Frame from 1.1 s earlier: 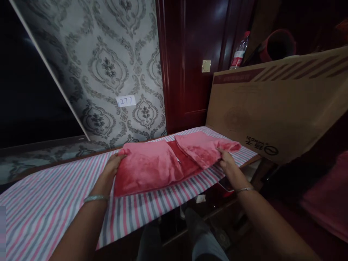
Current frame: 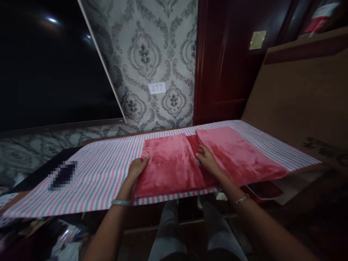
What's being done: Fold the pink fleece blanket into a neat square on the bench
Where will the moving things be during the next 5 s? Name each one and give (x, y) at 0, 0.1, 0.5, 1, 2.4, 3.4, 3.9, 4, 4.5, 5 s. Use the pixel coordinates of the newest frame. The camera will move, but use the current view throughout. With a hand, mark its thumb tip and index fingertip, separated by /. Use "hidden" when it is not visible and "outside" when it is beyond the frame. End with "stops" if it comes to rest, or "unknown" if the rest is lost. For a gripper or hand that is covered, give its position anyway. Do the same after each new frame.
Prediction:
pink fleece blanket: (198, 159) (202, 160) (198, 160) (190, 155) (187, 157) (189, 157) (182, 154) (183, 154) (200, 163) (195, 160)
left hand: (149, 156)/(143, 163) (148, 158)/(143, 164) (148, 194)/(139, 177) (139, 207)/(144, 183) (145, 189)/(148, 191) (139, 198)/(145, 190) (134, 202)/(134, 192) (134, 203)/(133, 190) (126, 191)/(128, 183) (154, 149)/(151, 143)
right hand: (195, 154)/(197, 146) (193, 154)/(194, 146) (177, 144)/(172, 141) (152, 143)/(150, 142) (153, 145)/(154, 144) (151, 145)/(154, 146) (141, 146)/(146, 146) (142, 146)/(145, 146) (170, 138)/(170, 135) (171, 139)/(170, 137)

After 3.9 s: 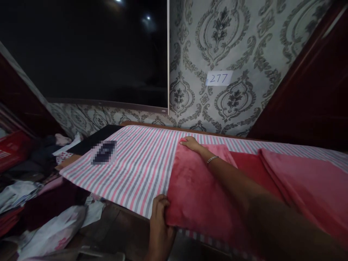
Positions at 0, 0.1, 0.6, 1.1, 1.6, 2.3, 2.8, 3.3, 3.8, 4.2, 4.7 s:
pink fleece blanket: (256, 185) (257, 186) (267, 200) (270, 199) (264, 197) (264, 194) (264, 194) (264, 194) (264, 194) (264, 194) (268, 194)
left hand: (168, 216)/(170, 204) (168, 217)/(170, 202) (164, 203)/(166, 190) (198, 154)/(194, 144) stops
right hand: (179, 142)/(184, 144) (180, 142)/(184, 144) (218, 144)/(217, 139) (219, 145)/(216, 142) (225, 145)/(222, 148) (211, 155)/(216, 144) (217, 168)/(220, 156) (220, 192)/(219, 174) (253, 185)/(244, 170) (255, 190)/(244, 187) (255, 192)/(246, 192)

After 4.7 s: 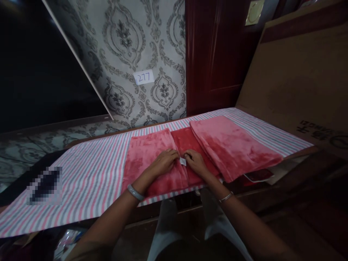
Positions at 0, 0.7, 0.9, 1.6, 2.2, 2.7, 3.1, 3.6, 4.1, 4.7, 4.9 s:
left hand: (174, 161)/(181, 161) (166, 163)/(171, 162) (163, 162)/(168, 161) (162, 153)/(163, 154) (174, 162)/(179, 151) (176, 154)/(179, 157) (173, 150)/(177, 145) (174, 148)/(173, 140) (175, 148)/(173, 140) (178, 148)/(173, 139) (178, 148)/(173, 140)
right hand: (185, 155)/(181, 158) (182, 157)/(180, 159) (181, 156)/(183, 161) (176, 166)/(171, 164) (183, 159)/(178, 161) (182, 159)/(180, 162) (180, 162)/(179, 162) (183, 156)/(181, 157) (197, 148)/(198, 136) (195, 150)/(195, 138) (191, 153)/(191, 145)

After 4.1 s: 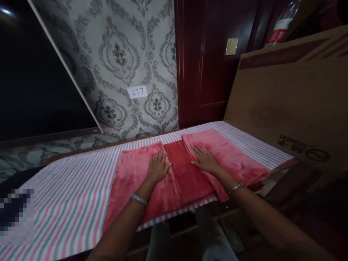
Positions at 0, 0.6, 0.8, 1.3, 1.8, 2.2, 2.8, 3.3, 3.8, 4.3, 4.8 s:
left hand: (169, 164)/(166, 154) (171, 164)/(166, 154) (172, 164)/(166, 154) (170, 161)/(166, 153) (168, 153)/(164, 147) (173, 147)/(172, 142) (183, 136)/(182, 134) (186, 136)/(183, 130) (183, 136)/(180, 134) (180, 138)/(179, 136) (195, 147)/(191, 140)
right hand: (191, 162)/(191, 150) (189, 165)/(189, 152) (185, 169)/(184, 160) (170, 185)/(174, 186) (174, 184)/(173, 182) (202, 178)/(199, 167) (207, 177)/(196, 168) (204, 176)/(196, 169) (200, 180)/(199, 167) (204, 182)/(199, 168) (198, 177)/(194, 163)

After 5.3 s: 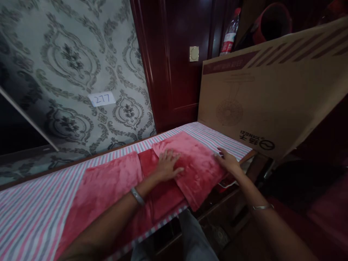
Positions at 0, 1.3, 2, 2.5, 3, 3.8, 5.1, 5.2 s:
pink fleece blanket: (159, 180) (147, 189) (129, 198) (116, 197) (124, 196) (118, 199) (115, 202) (115, 203)
left hand: (182, 168)/(178, 153) (165, 149)/(169, 151) (99, 192)/(98, 176) (91, 169)/(92, 165) (95, 176)/(93, 167) (97, 178)/(88, 167) (125, 219)/(136, 210) (127, 225)/(137, 224)
right hand: (214, 154)/(215, 148) (177, 146)/(177, 144) (113, 249)/(95, 223) (101, 239)/(78, 219) (104, 249)/(82, 241) (105, 259)/(94, 257) (151, 234)/(154, 229) (151, 234)/(153, 227)

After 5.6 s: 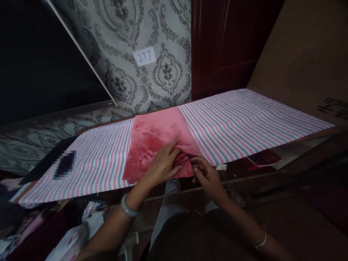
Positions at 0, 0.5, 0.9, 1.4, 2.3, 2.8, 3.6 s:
left hand: (181, 166)/(184, 153) (177, 157)/(182, 153) (176, 166)/(179, 156) (169, 159)/(175, 156) (177, 165)/(181, 161) (181, 164)/(182, 162) (183, 168)/(183, 164)
right hand: (193, 167)/(190, 162) (190, 174)/(186, 171) (190, 163)/(181, 153) (194, 161)/(187, 158) (184, 162)/(185, 165) (189, 171)/(192, 174) (189, 170)/(190, 174)

